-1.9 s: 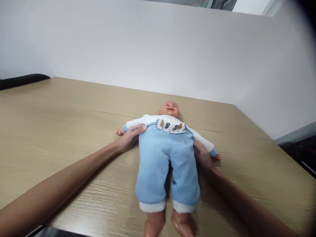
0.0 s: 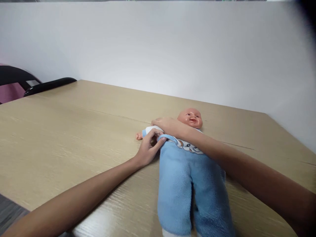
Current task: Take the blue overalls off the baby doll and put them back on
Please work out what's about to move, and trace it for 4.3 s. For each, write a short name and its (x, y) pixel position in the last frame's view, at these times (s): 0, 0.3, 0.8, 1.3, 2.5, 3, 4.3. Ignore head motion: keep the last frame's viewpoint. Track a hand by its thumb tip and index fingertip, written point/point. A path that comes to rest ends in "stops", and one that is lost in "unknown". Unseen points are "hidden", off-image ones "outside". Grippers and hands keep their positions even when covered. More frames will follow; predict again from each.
left hand: (165, 137)/(163, 139) (164, 141)/(163, 139) (160, 132)/(157, 133) unknown
right hand: (157, 133)/(156, 133) (169, 126)/(165, 118) (171, 132)/(163, 129) (176, 130)/(177, 134) (187, 128)/(189, 132) (226, 169)/(228, 154) (218, 149)/(213, 148)

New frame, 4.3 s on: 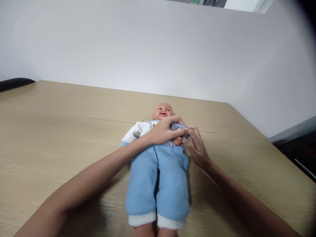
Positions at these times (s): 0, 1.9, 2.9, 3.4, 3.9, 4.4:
blue fleece overalls: (159, 166) (154, 167) (153, 168) (154, 167) stops
left hand: (191, 131)/(184, 132) (174, 128)/(174, 124) (154, 133)/(153, 131) (139, 138)/(136, 144) (139, 137)/(137, 143) (139, 133)/(139, 131)

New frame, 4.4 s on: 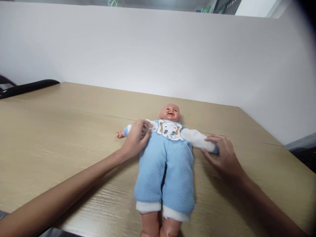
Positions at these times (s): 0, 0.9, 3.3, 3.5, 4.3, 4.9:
blue fleece overalls: (165, 161) (163, 164) (127, 144) (128, 145) (145, 155) (159, 163)
left hand: (150, 129)/(150, 127) (198, 134)/(198, 126) unknown
right hand: (203, 149)/(205, 141) (201, 154)/(205, 138) (155, 142)/(155, 143) (157, 138)/(157, 139) (184, 165)/(191, 170) (197, 149)/(192, 146)

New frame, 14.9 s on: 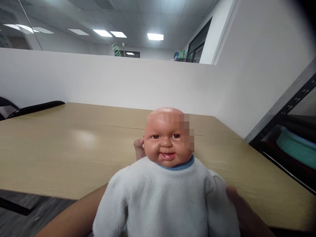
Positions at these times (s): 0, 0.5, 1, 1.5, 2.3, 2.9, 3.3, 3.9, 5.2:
baby doll in white top: (167, 207) (161, 167) (160, 144) (158, 139) stops

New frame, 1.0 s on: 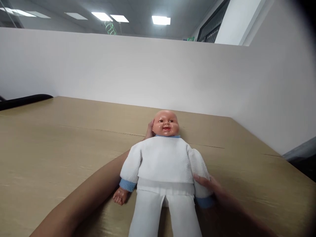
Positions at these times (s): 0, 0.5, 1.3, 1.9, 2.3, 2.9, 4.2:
baby doll in white top: (165, 171) (162, 158) (163, 157) (163, 157) (163, 157) (162, 156) (163, 177)
right hand: (192, 172)/(182, 170) (187, 184)/(194, 159) (187, 183)/(190, 162) (189, 185)/(191, 161) (189, 184)/(191, 161) (189, 181)/(190, 161) outside

